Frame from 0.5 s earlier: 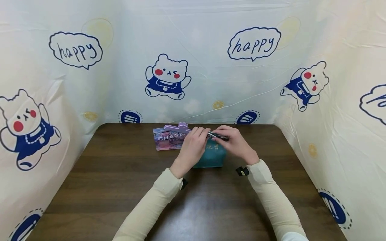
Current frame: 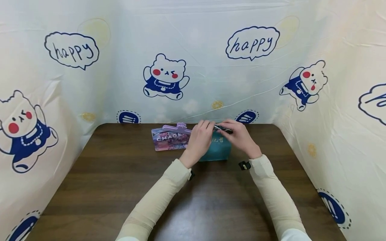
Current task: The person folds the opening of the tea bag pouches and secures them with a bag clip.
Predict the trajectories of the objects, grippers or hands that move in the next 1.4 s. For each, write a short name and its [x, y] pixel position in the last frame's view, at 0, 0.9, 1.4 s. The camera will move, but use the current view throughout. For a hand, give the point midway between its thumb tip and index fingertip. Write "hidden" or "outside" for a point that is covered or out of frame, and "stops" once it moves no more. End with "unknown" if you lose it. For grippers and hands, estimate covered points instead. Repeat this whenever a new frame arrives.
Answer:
teal tea pouch: [217, 147] [216, 136] [215, 137]
dark bag clip: [223, 129] [220, 120] [220, 120]
left hand: [209, 127] [209, 118] [208, 119]
right hand: [212, 129] [212, 120] [211, 121]

